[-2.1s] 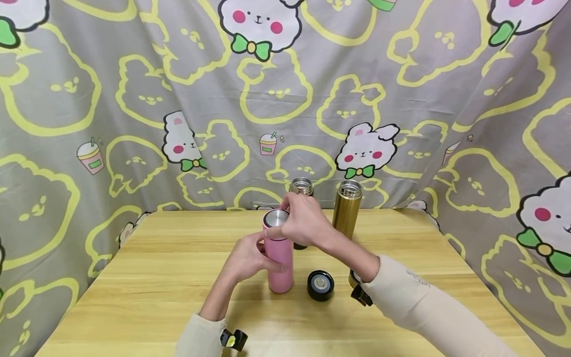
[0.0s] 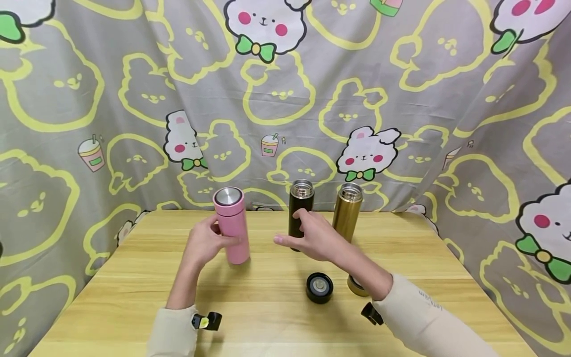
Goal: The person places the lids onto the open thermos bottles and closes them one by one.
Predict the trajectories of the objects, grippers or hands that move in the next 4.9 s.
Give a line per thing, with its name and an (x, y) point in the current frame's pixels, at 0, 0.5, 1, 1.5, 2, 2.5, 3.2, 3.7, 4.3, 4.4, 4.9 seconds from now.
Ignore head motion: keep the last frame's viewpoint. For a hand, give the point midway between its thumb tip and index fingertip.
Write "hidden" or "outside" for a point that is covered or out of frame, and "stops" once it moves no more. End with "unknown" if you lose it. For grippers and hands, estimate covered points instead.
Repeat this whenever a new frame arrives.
pink thermos bottle: (234, 236) (205, 231) stops
pink lid with steel top: (228, 199) (195, 196) stops
left hand: (236, 232) (207, 225) (201, 225) (203, 225) (194, 223) (194, 226) (240, 234) (263, 247) (268, 251) stops
right hand: (285, 228) (291, 238) (293, 241) (293, 244) (299, 241) (303, 250) (306, 273) (308, 288) (310, 292) (310, 292) (316, 282)

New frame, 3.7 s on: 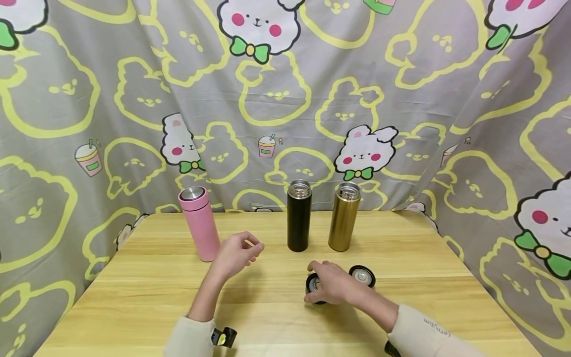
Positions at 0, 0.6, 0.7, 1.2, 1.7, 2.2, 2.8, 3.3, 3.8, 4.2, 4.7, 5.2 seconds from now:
black thermos bottle: (299, 218) (299, 218) (299, 218) (299, 218) (299, 218) (299, 218) (299, 217) (299, 218) (296, 230) (294, 246) (295, 255) (295, 256)
black thermos lid: (315, 288) (315, 286) (315, 286) (318, 277) (321, 264) (325, 262) (327, 264) (326, 263) (328, 262) (329, 262) (329, 262) (328, 257)
left hand: (261, 248) (267, 252) (267, 252) (270, 252) (280, 249) (293, 217) (300, 210) (303, 213) (301, 226) (300, 242) (301, 254) (302, 254)
right hand: (307, 288) (309, 293) (309, 292) (315, 283) (318, 272) (321, 268) (324, 270) (323, 271) (325, 268) (326, 269) (326, 269) (326, 261)

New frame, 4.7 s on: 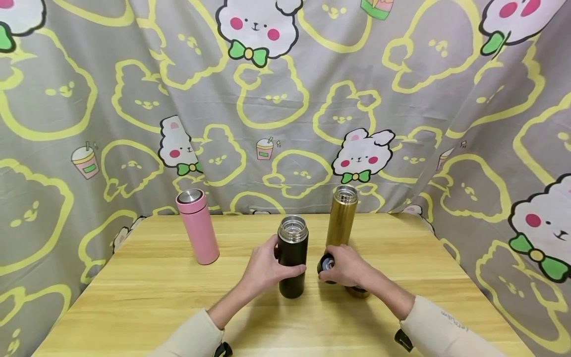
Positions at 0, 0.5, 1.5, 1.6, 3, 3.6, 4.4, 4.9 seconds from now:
black thermos lid: (327, 265) (326, 260) (329, 227) (328, 223) (304, 202) (297, 211) (294, 217) (293, 218)
right hand: (324, 272) (323, 264) (329, 225) (329, 221) (302, 201) (295, 212) (291, 219) (290, 221)

